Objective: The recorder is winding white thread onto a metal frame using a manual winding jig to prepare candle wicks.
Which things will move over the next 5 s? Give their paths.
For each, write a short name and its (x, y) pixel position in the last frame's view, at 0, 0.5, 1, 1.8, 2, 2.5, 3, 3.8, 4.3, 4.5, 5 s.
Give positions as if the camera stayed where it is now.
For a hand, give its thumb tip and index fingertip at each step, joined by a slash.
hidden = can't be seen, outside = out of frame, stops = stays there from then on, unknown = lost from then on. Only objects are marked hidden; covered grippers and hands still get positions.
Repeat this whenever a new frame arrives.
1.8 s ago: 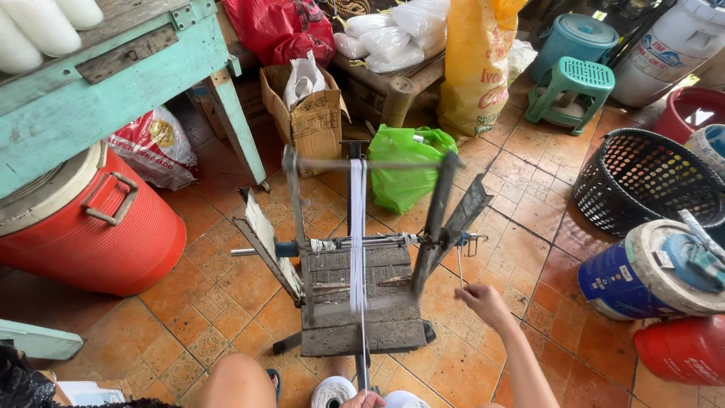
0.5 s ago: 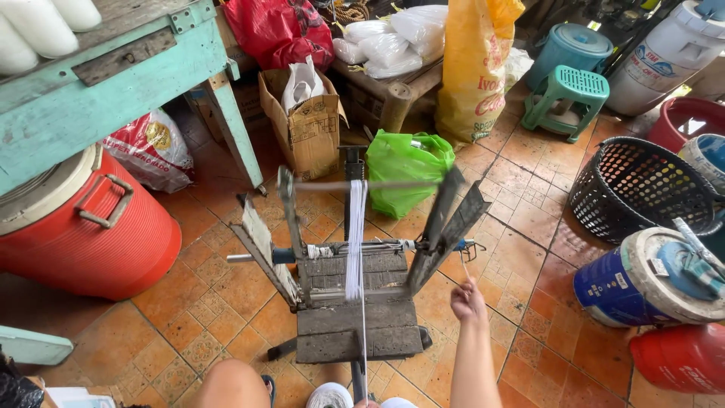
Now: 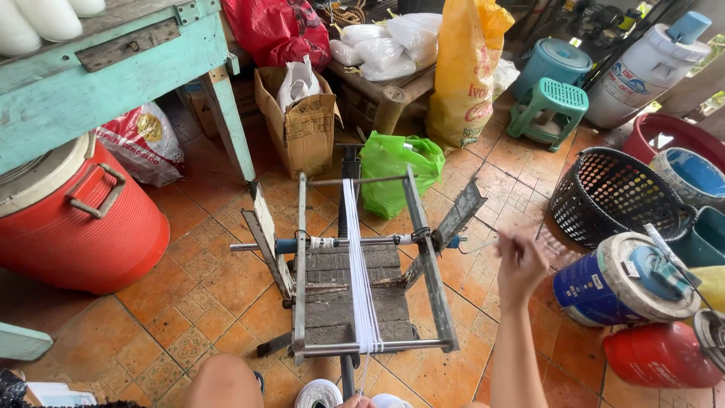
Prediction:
rectangular metal winding frame: (365, 258) (362, 232) (363, 233) (367, 230) (363, 225) (356, 253) (354, 252) (361, 240) (366, 262) (360, 214) (355, 244)
white wick thread: hidden (356, 234) (359, 240) (363, 228) (359, 225) (347, 269) (347, 266) (357, 241) (359, 258) (359, 219) (352, 244)
white crank pull cord: (481, 247) (484, 225) (468, 273) (489, 230) (483, 242) (497, 224) (489, 214) (468, 279) (484, 221) (472, 202) (472, 263)
right hand: (503, 233)/(501, 238) (501, 204)/(496, 209) (489, 302)/(483, 304) (515, 207)/(512, 214) (508, 235)/(501, 237) (535, 203)/(528, 208) (513, 182)/(511, 189) (488, 306)/(484, 310) (506, 190)/(500, 190) (487, 171)/(483, 179) (501, 284)/(500, 288)

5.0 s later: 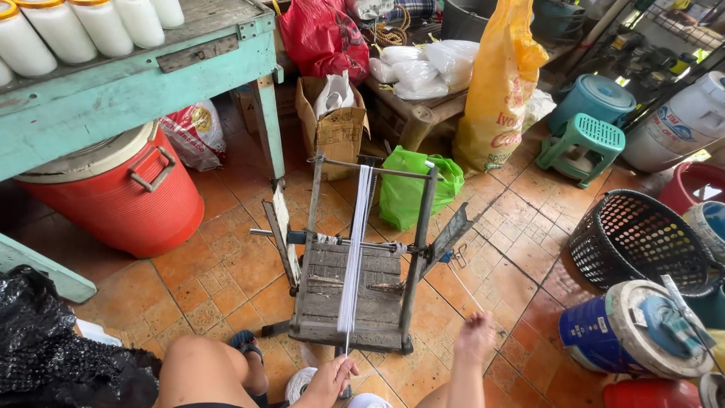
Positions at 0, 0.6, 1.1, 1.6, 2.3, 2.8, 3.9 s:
rectangular metal winding frame: (360, 252) (367, 229) (361, 224) (359, 252) (370, 238) (368, 257) (376, 230)
white wick thread: (355, 252) (361, 234) (358, 229) (361, 248) (367, 242) (366, 257) (368, 227)
white crank pull cord: (466, 288) (479, 231) (481, 247) (465, 243) (463, 284) (477, 244) hidden
left hand: (350, 363)/(353, 377) (352, 361)/(355, 375) (355, 358)/(358, 374) (355, 356)/(358, 369) (357, 365)/(360, 382) (356, 362)/(362, 376) (364, 347)/(369, 360)
right hand: (490, 312)/(488, 316) (500, 210)/(496, 215) (518, 241)/(514, 245) (485, 230)/(482, 240) (481, 312)/(480, 318) (513, 221)/(512, 223) (474, 191)/(481, 193)

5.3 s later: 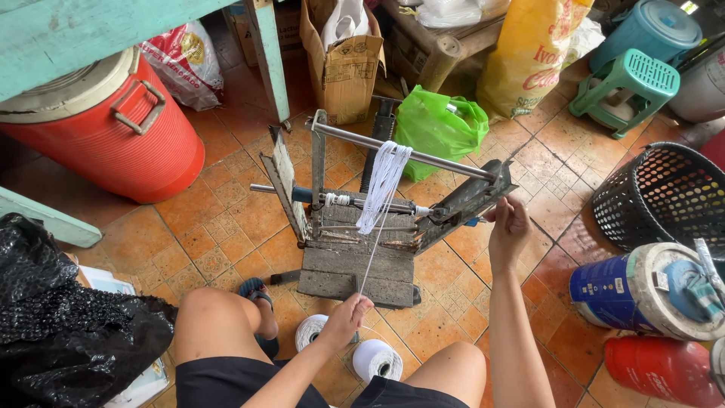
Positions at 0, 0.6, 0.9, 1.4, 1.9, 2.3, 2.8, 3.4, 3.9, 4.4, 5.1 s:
left hand: (367, 302)/(372, 309) (325, 260)/(307, 243) (322, 241)/(311, 224) (321, 238)/(310, 222) (333, 231)/(340, 226) (346, 221)/(345, 219) (336, 232)/(336, 229) (323, 239)/(319, 231) (321, 235)/(323, 233) (335, 235)/(330, 226) (339, 230)/(330, 229)
right hand: (501, 201)/(499, 193) (417, 231)/(433, 230) (426, 225)/(433, 230) (424, 223)/(438, 225) (434, 226)/(445, 222) (439, 231)/(454, 226) (440, 231)/(452, 225) (444, 229)/(457, 224) (441, 229)/(455, 223) stops

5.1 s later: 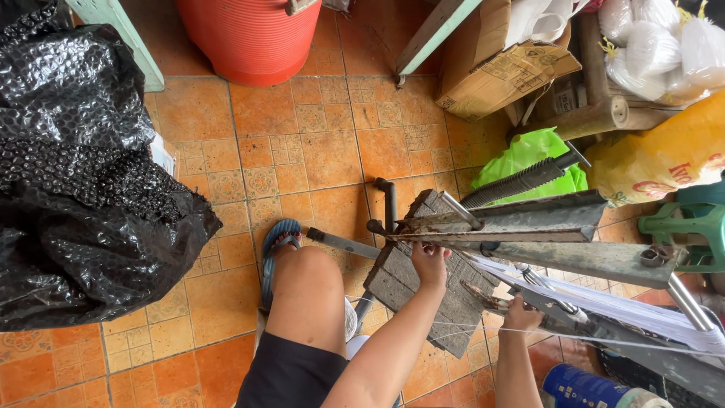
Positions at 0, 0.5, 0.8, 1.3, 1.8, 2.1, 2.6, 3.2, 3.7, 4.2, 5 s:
left hand: (442, 245)/(431, 236) (438, 244)/(431, 234) (443, 242)/(434, 237) (442, 244)/(435, 237) (430, 238)/(426, 241) (427, 238)/(425, 242) (429, 239)/(429, 241) (426, 241)/(426, 241) (425, 234)/(422, 235) (409, 227)/(406, 230) (399, 229)/(400, 229)
right hand: (521, 293)/(531, 298) (518, 290)/(526, 296) (521, 289)/(530, 296) (453, 257)/(456, 244) (445, 251)/(447, 241) (460, 260)/(462, 253) (479, 276)/(482, 271) (442, 246)/(447, 243) (442, 246)/(447, 247) (442, 241)/(447, 239) (446, 241)/(451, 235)

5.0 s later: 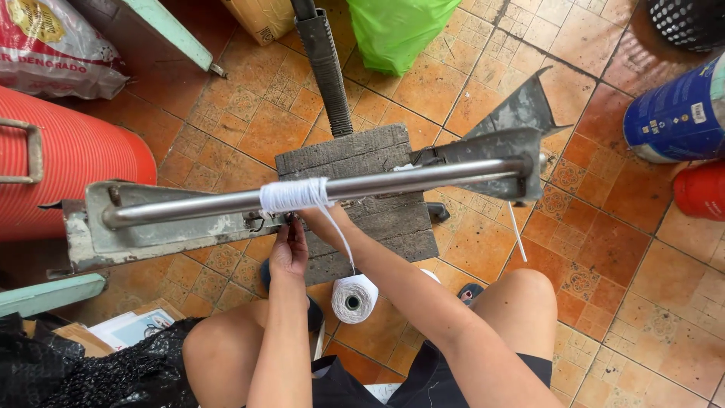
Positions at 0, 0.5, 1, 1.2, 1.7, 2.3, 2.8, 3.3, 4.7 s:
rectangular metal winding frame: (323, 193) (323, 193) (323, 193) (323, 193) (323, 193) (323, 193) (323, 193) (332, 177) (327, 297)
white wick thread: (294, 195) (294, 195) (294, 195) (294, 195) (294, 195) (294, 195) (294, 195) (332, 171) outside
white crank pull cord: (517, 231) (517, 231) (517, 231) (517, 231) (517, 231) (535, 156) (524, 177) (530, 192) hidden
left hand: (283, 226)/(286, 223) (284, 222)/(286, 221) (287, 220)/(289, 219) (286, 222)/(290, 220) (282, 221)/(277, 217) (290, 237)/(278, 232) (297, 241)/(286, 240) (382, 179)/(383, 179) (391, 311)/(413, 277)
right hand: (303, 210)/(297, 205) (378, 215)/(377, 213) (300, 215)/(299, 216) (299, 213)/(298, 215) (427, 231)/(447, 225) (527, 145)/(511, 151) (521, 172)/(504, 178) (524, 178)/(505, 187) outside/(293, 371)

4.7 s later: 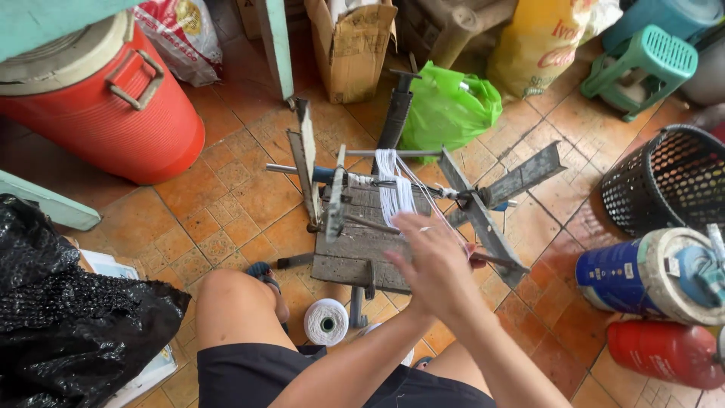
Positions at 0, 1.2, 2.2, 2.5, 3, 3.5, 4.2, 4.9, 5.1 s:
rectangular metal winding frame: (408, 206) (318, 204) (283, 195) (280, 185) (302, 183) (286, 187) (299, 174) (308, 160) (307, 159)
white wick thread: (395, 190) (315, 205) hidden hidden hidden hidden hidden hidden hidden
left hand: (430, 245)/(449, 231) (339, 208)/(328, 161) (332, 205)/(325, 165) (300, 191)/(323, 156) (322, 202)/(329, 162) (315, 200)/(325, 169) (330, 203)/(328, 157) (332, 193)/(330, 149) (320, 192)/(323, 148)
right hand: (385, 260)/(391, 222) (386, 196)/(381, 182) (389, 195)/(385, 184) (382, 193)/(378, 183) (360, 202)/(369, 197) (353, 205)/(356, 198) (361, 187)/(364, 188) (341, 175)/(355, 182) (350, 183)/(356, 179)

